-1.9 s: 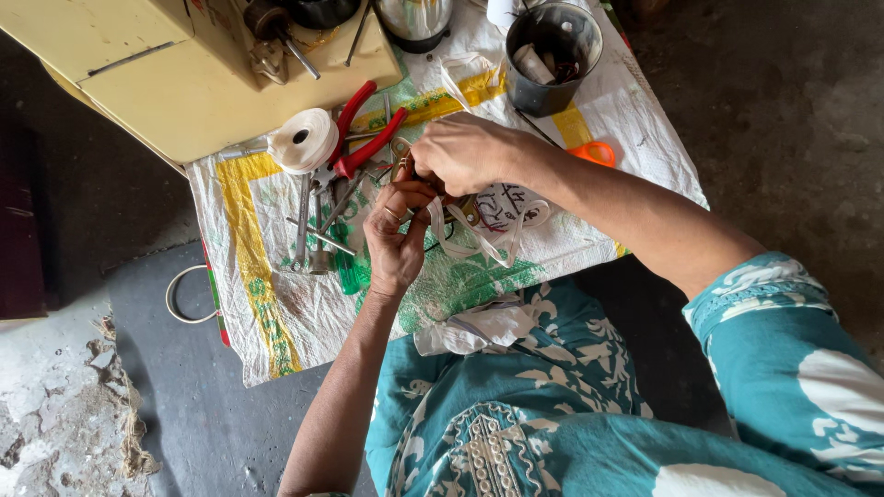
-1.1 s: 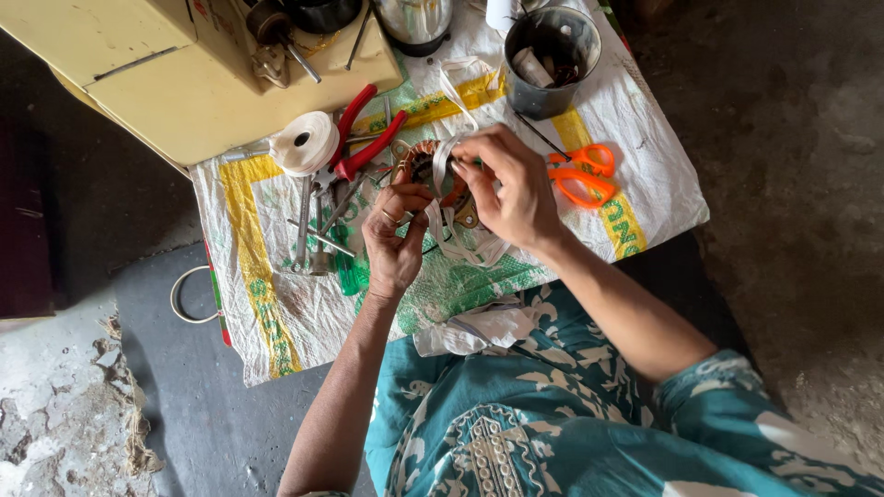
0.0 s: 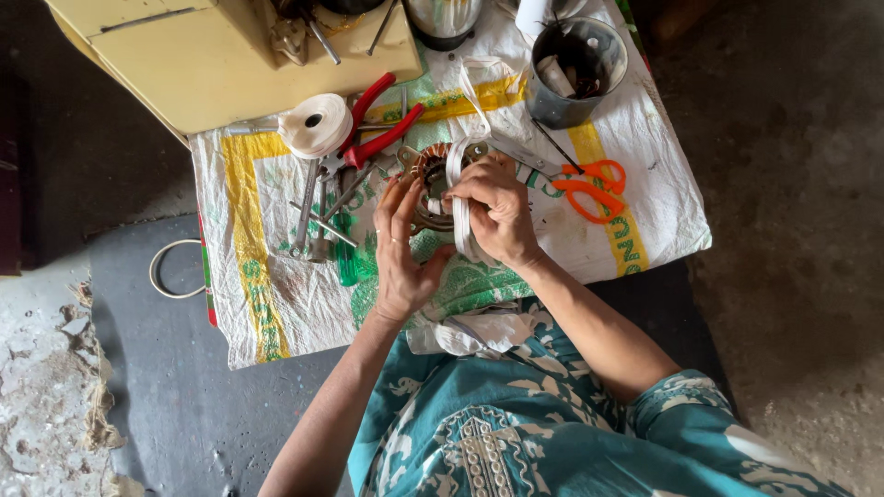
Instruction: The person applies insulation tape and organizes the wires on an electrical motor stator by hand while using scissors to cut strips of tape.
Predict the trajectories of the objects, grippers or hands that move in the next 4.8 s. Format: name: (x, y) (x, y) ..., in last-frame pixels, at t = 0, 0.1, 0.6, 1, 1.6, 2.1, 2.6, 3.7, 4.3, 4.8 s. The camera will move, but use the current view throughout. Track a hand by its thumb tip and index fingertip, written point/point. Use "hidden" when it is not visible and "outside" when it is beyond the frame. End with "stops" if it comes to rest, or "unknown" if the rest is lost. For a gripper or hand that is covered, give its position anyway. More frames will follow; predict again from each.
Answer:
long white insulation tape strip: (459, 200) (457, 201) (465, 190) (473, 179) (474, 176) (476, 176) (464, 178) (469, 194) stops
left hand: (452, 244)/(429, 189) (452, 234)/(430, 170) (458, 237)/(441, 168) (456, 232)/(437, 159) (450, 224)/(431, 219) (461, 235)/(452, 238) (447, 214)/(435, 214) (450, 236)/(439, 241) (443, 216)/(442, 184) (445, 215)/(441, 195)
right hand: (456, 196)/(451, 203) (453, 190)/(449, 195) (452, 151)/(446, 160) (460, 138)/(454, 145) (458, 143)/(453, 151) (457, 137)/(450, 155) (458, 143)/(450, 157) (458, 141)/(450, 156) (454, 163)/(451, 178) (455, 181)/(449, 181)

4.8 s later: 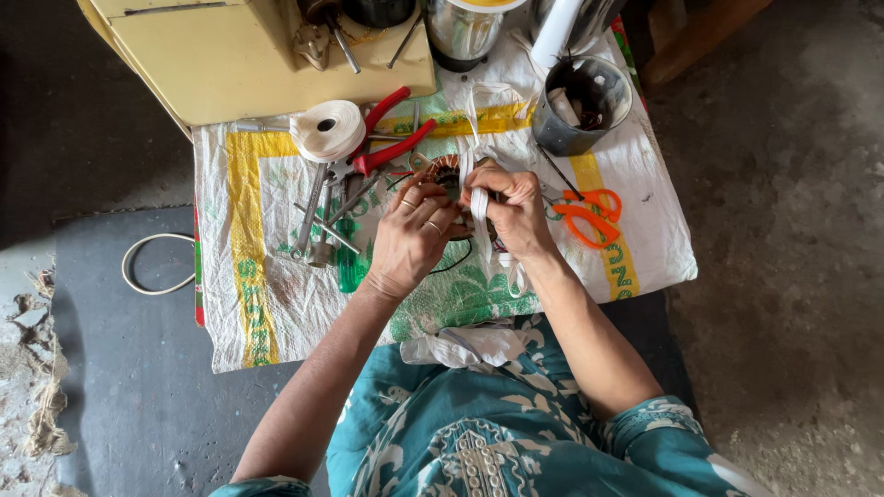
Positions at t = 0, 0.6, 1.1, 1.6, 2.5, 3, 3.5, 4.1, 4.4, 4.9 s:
long white insulation tape strip: (479, 210) (482, 211) (469, 187) (468, 189) (468, 246) (467, 246) (468, 235) (468, 239) (464, 232) (470, 230)
left hand: (456, 230)/(455, 210) (462, 226)/(454, 206) (456, 221)/(460, 210) (460, 224)/(464, 227) stops
right hand: (468, 198)/(462, 197) (468, 195)/(464, 195) (472, 230)/(465, 226) (498, 195)/(488, 178) (468, 191)/(465, 199) (469, 190)/(472, 196) (504, 252)/(509, 227) (485, 247)/(484, 239) (475, 252)/(470, 246) (503, 255)/(508, 256)

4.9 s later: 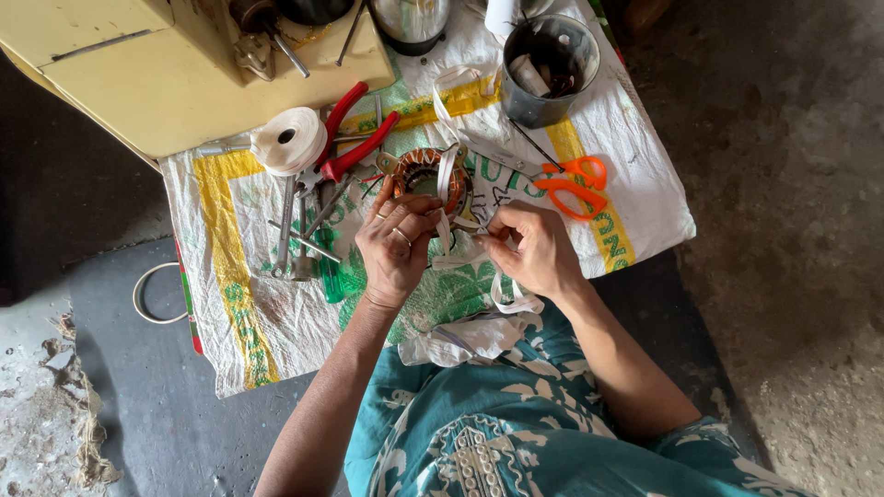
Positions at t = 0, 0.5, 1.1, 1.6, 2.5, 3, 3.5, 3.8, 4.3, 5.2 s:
copper-wound motor stator: (431, 184) (423, 183) (426, 186) (423, 186) (431, 181) (416, 173) (410, 171) (409, 170) (406, 168) (403, 163)
long white insulation tape strip: (446, 214) (460, 225) (465, 236) (461, 239) (437, 199) (421, 210) (456, 198) (428, 231) (415, 201) (409, 200)
left hand: (433, 217)/(435, 218) (433, 217)/(434, 213) (431, 217)/(433, 218) (432, 219)/(431, 218) (421, 220)/(429, 213) (390, 197)/(394, 195) (385, 185)/(389, 183) (385, 184)/(390, 178) stops
right hand: (487, 233)/(493, 233) (465, 175)/(442, 183) (450, 182)/(445, 183) (447, 186)/(452, 185) (457, 231)/(465, 219) (461, 239)/(476, 250) (575, 221)/(596, 225) (452, 198)/(470, 163) (453, 217)/(460, 221) (423, 199)/(434, 188)

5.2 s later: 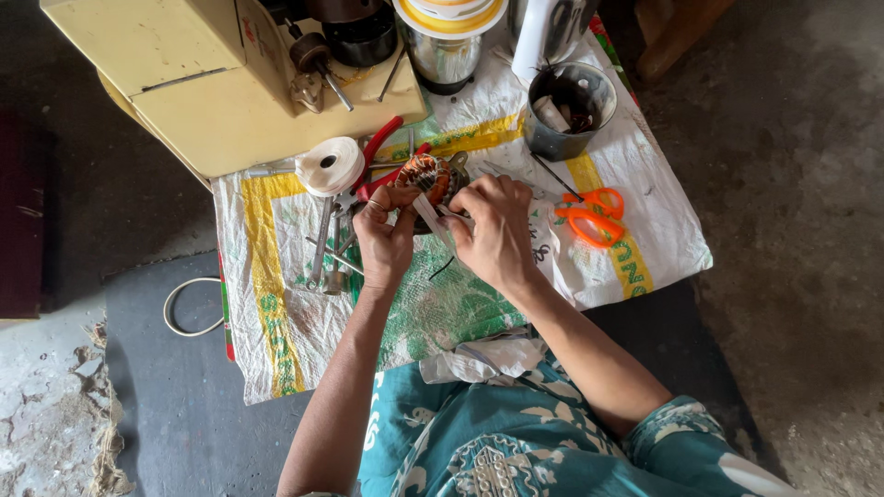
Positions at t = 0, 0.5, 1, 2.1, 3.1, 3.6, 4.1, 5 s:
copper-wound motor stator: (430, 188) (442, 189) (440, 187) (499, 222) (494, 230) (498, 236) (500, 237) (487, 223)
long white insulation tape strip: (434, 221) (448, 234) (458, 257) (481, 254) (492, 266) (499, 269) (500, 272) (460, 242)
left hand: (412, 204)/(416, 197) (434, 212)/(435, 210) (421, 205)/(423, 204) (463, 213)/(458, 218) (460, 220)/(464, 217) (463, 219)/(468, 214) (462, 223)/(467, 219) (458, 208)/(453, 219)
right hand: (447, 221)/(458, 211) (466, 238)/(473, 232) (495, 260)/(510, 264) (500, 258)/(527, 177) (503, 229)/(485, 198) (509, 222)/(499, 206) (507, 227)/(511, 216) (455, 327)/(458, 279)

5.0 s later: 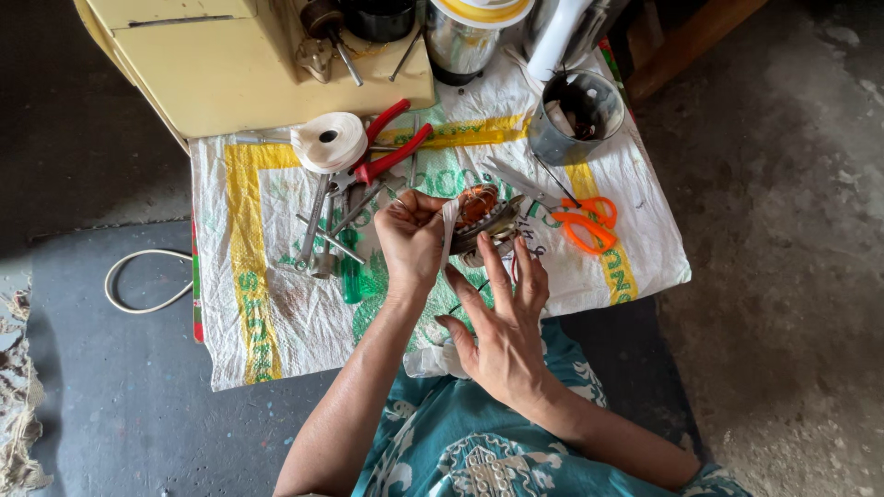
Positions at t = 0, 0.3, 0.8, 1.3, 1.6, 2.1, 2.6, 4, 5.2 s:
copper-wound motor stator: (481, 220) (480, 219) (481, 217) (446, 193) (442, 187) (444, 194) (443, 187) (436, 193) (431, 201)
long white insulation tape strip: (447, 237) (448, 237) (455, 230) (454, 271) (455, 263) (458, 266) (459, 270) (447, 278) (476, 294)
left hand: (449, 203)/(443, 213) (448, 207)/(446, 212) (455, 204)/(452, 212) (417, 196)/(417, 199) (415, 185)/(415, 187) (414, 185)/(417, 179) (414, 179)/(415, 179) (406, 178)/(404, 185) (425, 226)/(433, 221)
right hand: (441, 321)/(450, 272) (440, 321)/(449, 272) (444, 322)/(460, 274) (484, 217)/(489, 185) (482, 197)/(479, 175) (482, 190)/(477, 177) (477, 188)/(472, 190) (476, 189)/(470, 189) (519, 238)/(504, 218)

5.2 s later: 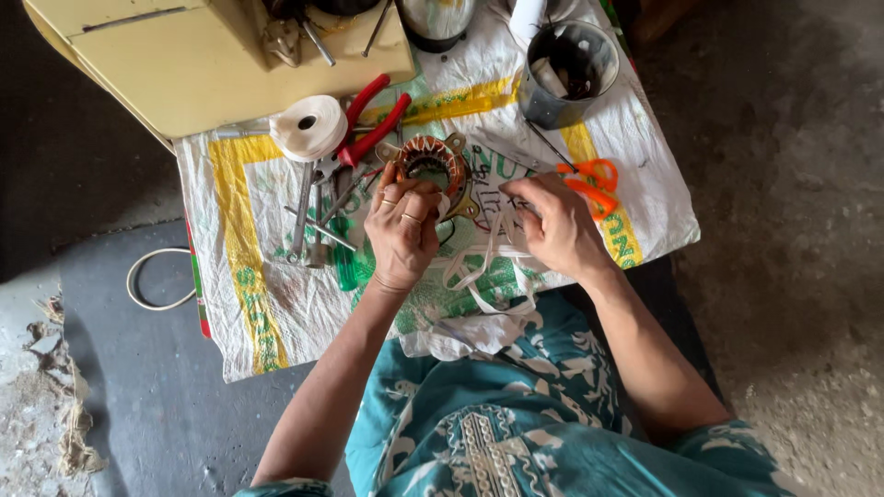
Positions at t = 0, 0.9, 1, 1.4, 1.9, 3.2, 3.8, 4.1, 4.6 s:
right hand: (529, 207)/(512, 185) (525, 194)/(526, 192) (527, 198)/(528, 195) (526, 234)/(526, 227) (505, 209)/(497, 201) (491, 211)/(482, 210) (493, 198)/(484, 194) (490, 208)/(488, 211) (484, 211)/(483, 215)

